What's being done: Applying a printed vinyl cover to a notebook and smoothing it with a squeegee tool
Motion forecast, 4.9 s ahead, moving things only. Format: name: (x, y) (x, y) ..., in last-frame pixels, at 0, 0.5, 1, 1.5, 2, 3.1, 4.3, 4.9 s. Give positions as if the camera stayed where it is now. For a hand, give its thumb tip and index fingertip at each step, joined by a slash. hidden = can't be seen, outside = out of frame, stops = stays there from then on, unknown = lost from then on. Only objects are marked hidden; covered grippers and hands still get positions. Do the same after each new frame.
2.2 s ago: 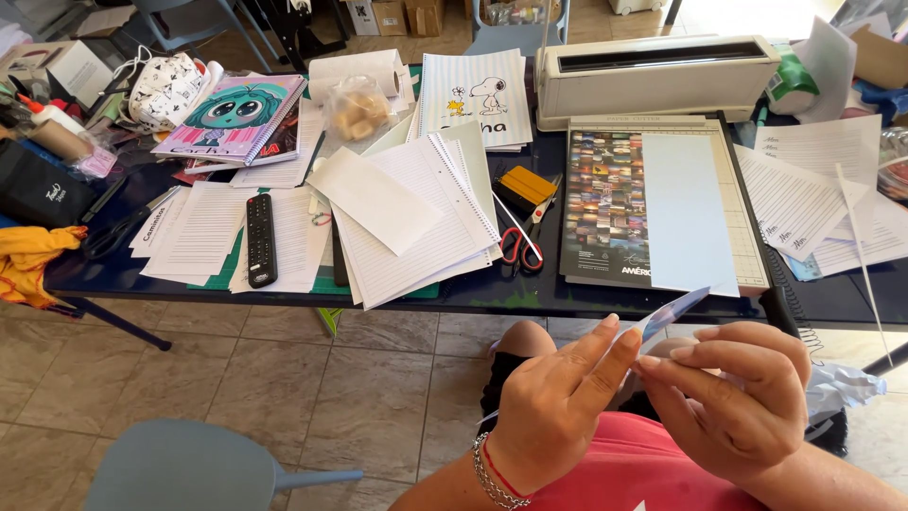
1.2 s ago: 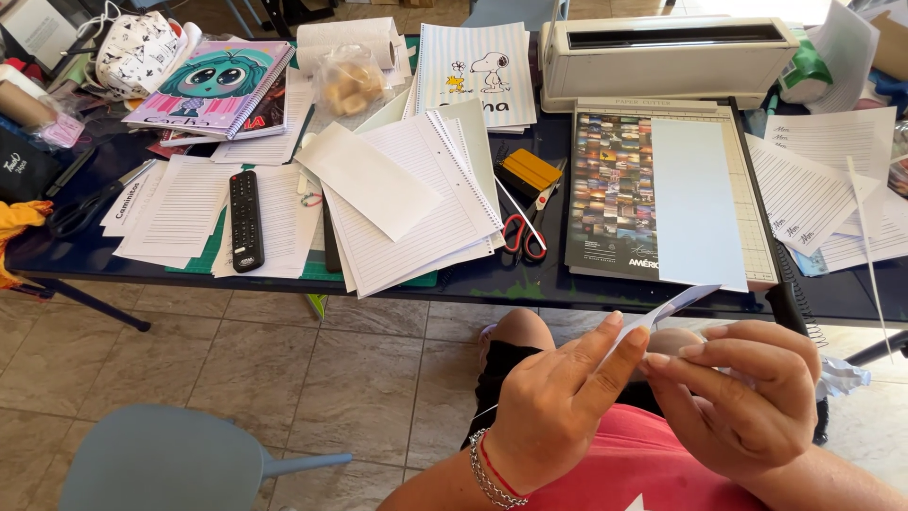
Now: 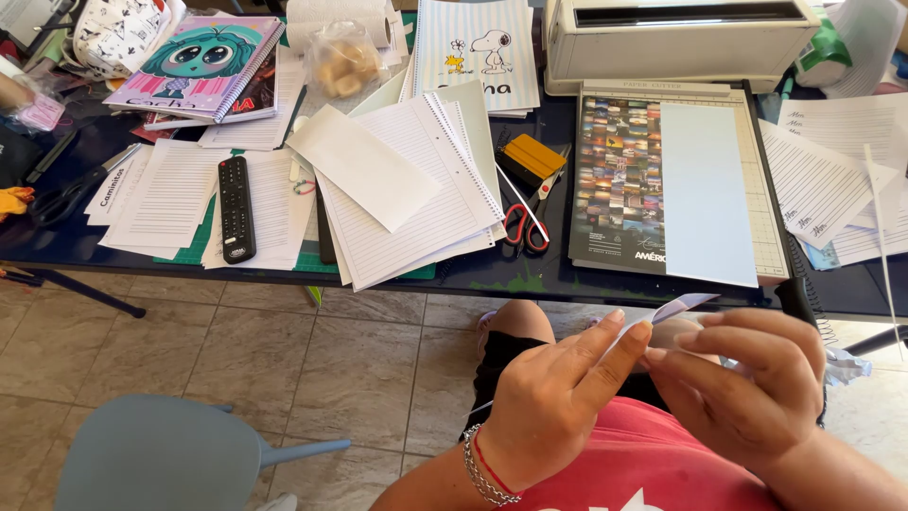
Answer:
printed Stitch vinyl cover sheet: (658, 315) (642, 370) (649, 381) (649, 330) (663, 348) (775, 325) outside (849, 405)
left hand: (609, 362)/(642, 329) (638, 399)/(658, 353) (649, 355)/(650, 364) (629, 320)/(643, 297) (664, 315)/(677, 304) (715, 381)/(760, 319) outside (744, 504)/(733, 443)
right hand: (650, 348)/(662, 360) (669, 379)/(658, 363) (702, 382)/(689, 380) (716, 331)/(763, 322) (703, 370)/(673, 366) (872, 352)/(881, 340) outside outside

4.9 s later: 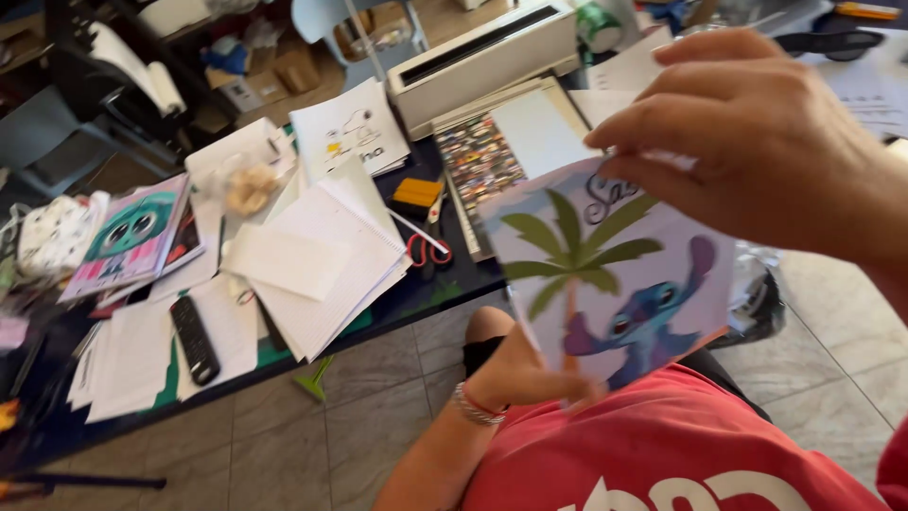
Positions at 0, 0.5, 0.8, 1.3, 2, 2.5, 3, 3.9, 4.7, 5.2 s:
printed Stitch vinyl cover sheet: (617, 270) (586, 179) (572, 117) outside outside (560, 145) (540, 166) (532, 167) (527, 176) (531, 179)
left hand: (597, 373)/(596, 336) (527, 255)/(516, 280) (526, 191)/(533, 162) (498, 66)/(505, 44) outside (497, 163)/(503, 167) (473, 175)/(478, 177) (470, 171)/(472, 175) (467, 187)/(465, 191) (468, 188)/(467, 193)
right hand: (618, 171)/(608, 149) (575, 48)/(579, 24) outside outside outside (607, 117)/(620, 109) (589, 143)/(601, 133) (583, 148)/(594, 148) (571, 156)/(583, 152) (580, 163)/(592, 158)

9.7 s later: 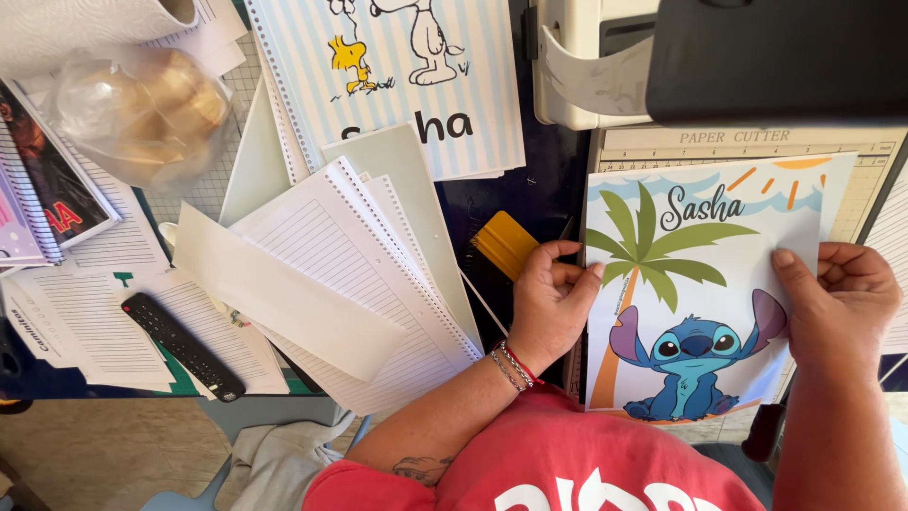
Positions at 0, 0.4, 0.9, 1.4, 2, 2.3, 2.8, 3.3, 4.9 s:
printed Stitch vinyl cover sheet: (701, 291) (699, 288) (702, 296) (699, 301) (693, 316) (707, 316) (710, 328) (727, 380) (743, 449)
left hand: (599, 267)/(580, 250) (598, 262)/(578, 247) (596, 260)/(574, 244) (581, 255)/(555, 232) (579, 257)/(550, 238) (587, 261)/(565, 246) (571, 291)/(577, 265) (630, 334)/(627, 288) (598, 409)/(607, 382)
right hand: (784, 251)/(808, 254) (778, 245)/(803, 247) (782, 257)/(826, 245) (611, 305)/(612, 225) (751, 239)/(812, 156) (793, 249)/(852, 166) (810, 233)/(815, 167) (824, 240)/(813, 172) (781, 222)/(812, 149)

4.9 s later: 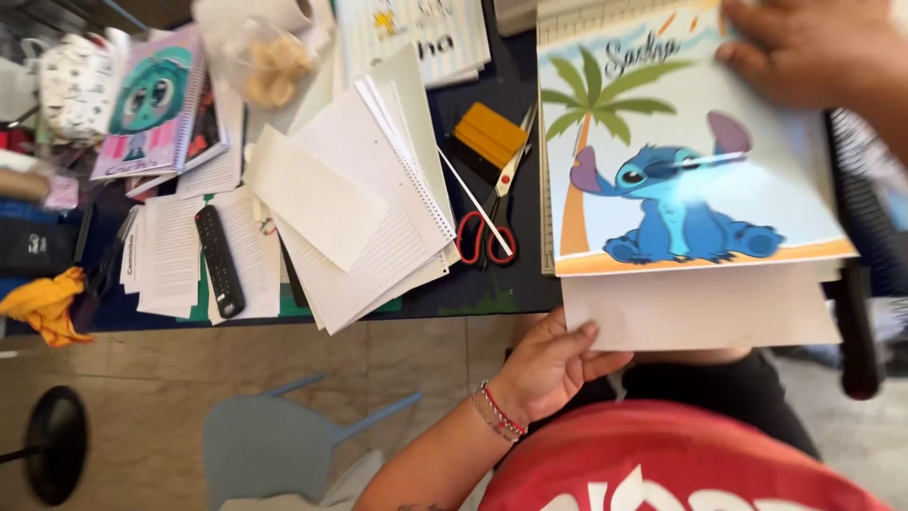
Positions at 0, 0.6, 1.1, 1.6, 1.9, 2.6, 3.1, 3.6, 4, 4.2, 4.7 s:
printed Stitch vinyl cover sheet: (688, 149) (682, 140) (668, 130) (668, 124) (667, 127) (671, 160) (669, 146) stops
large white backing paper sheet: (698, 309) (703, 312) (718, 325) (730, 352) (715, 351) (643, 378) (529, 347) (500, 318) (527, 361) (597, 367) (670, 395)
wide white backing paper strip: (318, 196) (318, 196) (318, 196) (318, 196) (318, 196) (318, 196) (318, 196) (318, 196) (318, 196) (318, 196) (307, 170)
left hand: (595, 327)/(607, 298) (612, 371)/(619, 350) (642, 412)/(651, 399) (665, 456)/(680, 429) (660, 464)/(677, 449) (502, 450)/(506, 445) (518, 429)/(505, 370) (503, 332)/(497, 321) (486, 340)/(505, 328) (542, 381)/(565, 342) (366, 204)/(319, 184)
right hand: (723, 48)/(734, 2) (719, 44)/outside (725, 29)/outside (732, 21)/outside (731, 18)/outside (724, 38)/outside (677, 28)/outside (474, 137)/(494, 82) (512, 455)/(490, 344) (595, 367)/(601, 342) (642, 383)/(649, 372)

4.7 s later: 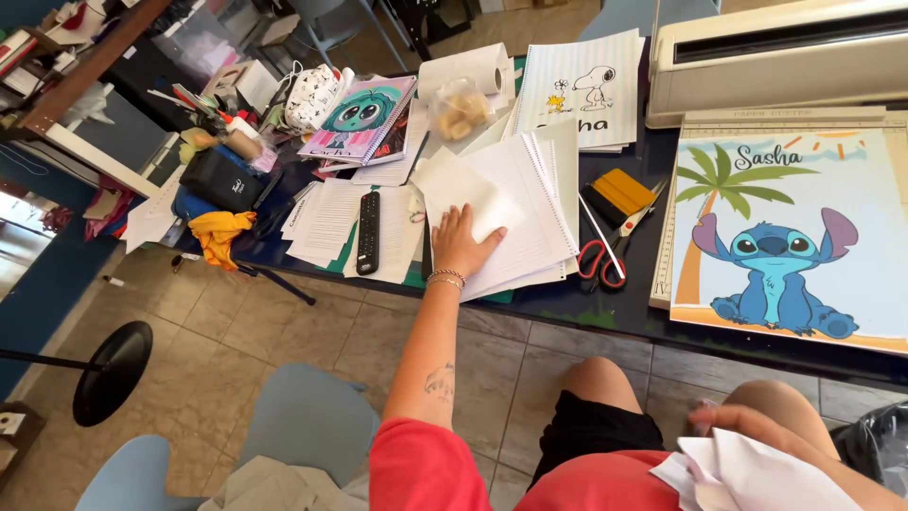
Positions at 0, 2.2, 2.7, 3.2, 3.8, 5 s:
yellow squeegee: (620, 194) (620, 194) (623, 201) (661, 117) hidden (759, 231)
left hand: (508, 230)/(471, 209) (684, 278)/(687, 264) (565, 313)/(567, 299) (551, 259)/(558, 232) (777, 83)/(776, 105) (742, 103)/(753, 126)
right hand: (725, 455)/(733, 448) outside (637, 215)/(645, 192) (662, 125)/(674, 123) (739, 150)/(740, 155) (791, 237)/(764, 229)

